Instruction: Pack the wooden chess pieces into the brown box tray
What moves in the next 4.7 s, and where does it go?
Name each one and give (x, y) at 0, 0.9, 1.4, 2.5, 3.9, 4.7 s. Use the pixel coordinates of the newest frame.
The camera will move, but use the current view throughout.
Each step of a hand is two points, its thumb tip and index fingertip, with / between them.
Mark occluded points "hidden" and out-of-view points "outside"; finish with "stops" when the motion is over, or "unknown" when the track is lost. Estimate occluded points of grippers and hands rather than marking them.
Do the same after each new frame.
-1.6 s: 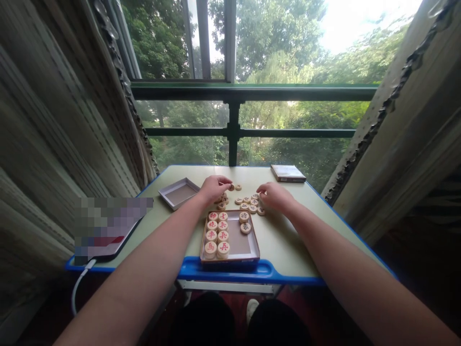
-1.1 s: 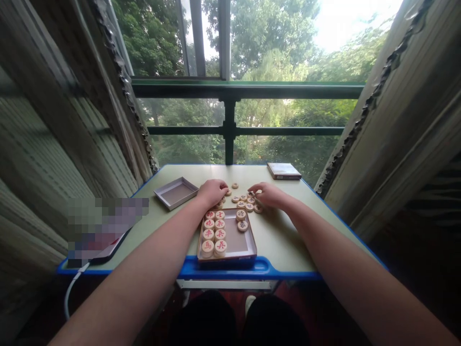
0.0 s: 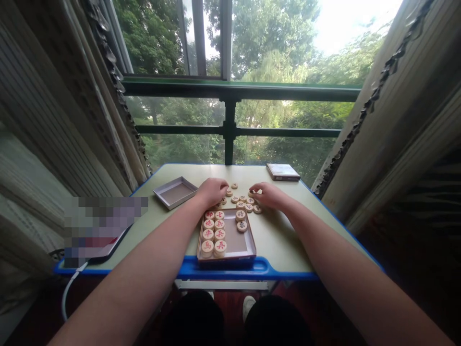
round wooden chess piece: (251, 193) (242, 184) (241, 184) (241, 219) (240, 221) (241, 222)
left hand: (228, 187)/(230, 188) (242, 191)/(243, 184) (241, 190)/(241, 184) (226, 188)/(232, 187) (226, 190)/(232, 189) (219, 186)/(216, 193)
right hand: (252, 193)/(250, 191) (244, 187)/(243, 182) (244, 187)/(242, 183) (246, 228)/(242, 221) (244, 226)/(248, 219) (258, 211)/(260, 215)

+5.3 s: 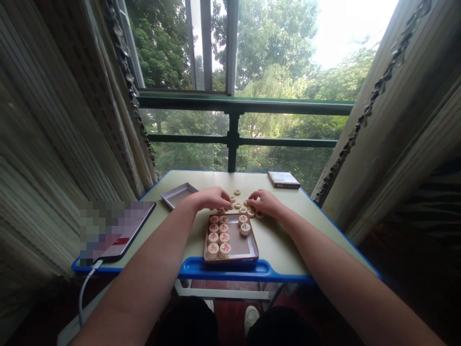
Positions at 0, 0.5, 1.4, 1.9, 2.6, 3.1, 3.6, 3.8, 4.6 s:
brown box tray: (230, 240) (231, 240) (228, 233) (229, 229) (226, 227) stops
round wooden chess piece: hidden hidden (254, 200) (255, 198) (241, 228) (238, 232) (238, 231) (239, 229) (240, 227)
right hand: (246, 201)/(248, 202) (249, 200)/(250, 201) (256, 197)/(252, 197) (254, 198)/(254, 197) (242, 232)/(238, 227) (241, 234)/(237, 231) (240, 232)/(237, 233) (240, 232)/(236, 230) (243, 230)/(238, 228)

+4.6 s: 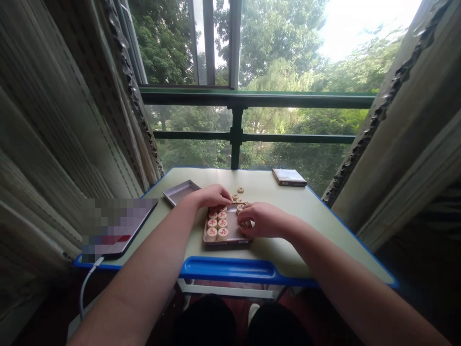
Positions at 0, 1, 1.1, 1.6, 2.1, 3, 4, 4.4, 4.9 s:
left hand: (233, 206)/(231, 206) (233, 206)/(231, 206) (234, 206)/(231, 206) (234, 206)/(232, 205) (233, 204)/(232, 205) (230, 194)/(231, 196) (220, 193)/(226, 191) (225, 192)/(227, 194) (232, 187)/(226, 199)
right hand: (246, 230)/(241, 228) (246, 229)/(241, 228) (246, 227)/(241, 226) (256, 203)/(254, 201) (255, 203)/(252, 202) (255, 200)/(252, 197) (261, 201)/(257, 200) (258, 209)/(257, 207) (256, 208)/(253, 205)

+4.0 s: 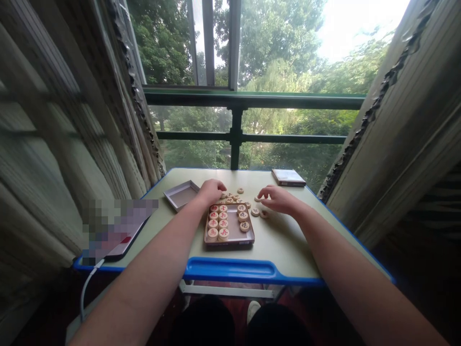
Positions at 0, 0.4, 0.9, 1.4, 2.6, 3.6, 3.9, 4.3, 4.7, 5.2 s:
left hand: (220, 193)/(226, 191) (226, 192)/(228, 194) (232, 187)/(227, 199) (236, 186)/(232, 196) (239, 193)/(233, 201) (241, 196)/(239, 201) stops
right hand: (261, 201)/(257, 199) (259, 209)/(257, 207) (257, 208)/(254, 204) (252, 205)/(247, 203) (256, 203)/(252, 197) (259, 198)/(254, 194) stops

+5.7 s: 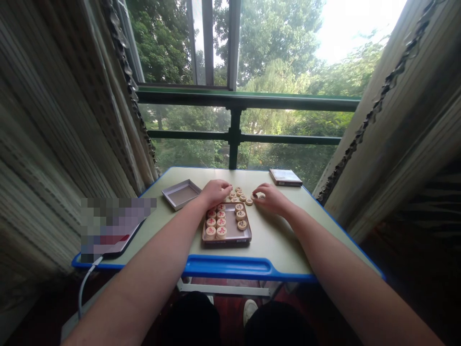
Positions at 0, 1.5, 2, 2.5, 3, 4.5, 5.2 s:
round wooden chess piece: (255, 197) (242, 221) stops
left hand: (232, 187)/(233, 190) (232, 189)/(231, 194) (234, 191)/(231, 195) (235, 192)/(231, 196) (234, 193)/(230, 197) (234, 197)/(231, 200) (227, 195)/(234, 196)
right hand: (254, 198)/(252, 195) (245, 226)/(240, 222) (262, 198)/(257, 197) (262, 200)/(262, 197) (256, 201)/(249, 198) (254, 212)/(251, 208) (246, 197)/(240, 195)

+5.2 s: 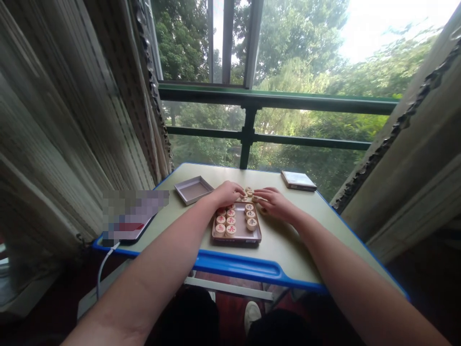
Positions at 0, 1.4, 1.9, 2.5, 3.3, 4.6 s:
round wooden chess piece: hidden hidden hidden (231, 190) (249, 192) (263, 193)
left hand: (237, 194)/(245, 196) (227, 195)/(235, 196) (228, 194)/(235, 193) (232, 193)/(233, 190) (249, 196)/(250, 181) (245, 193)/(247, 189)
right hand: (257, 198)/(251, 195) (263, 201)/(249, 198) (258, 200)/(251, 198) (266, 197)/(258, 198) (257, 196)/(253, 190) (261, 198)/(263, 194)

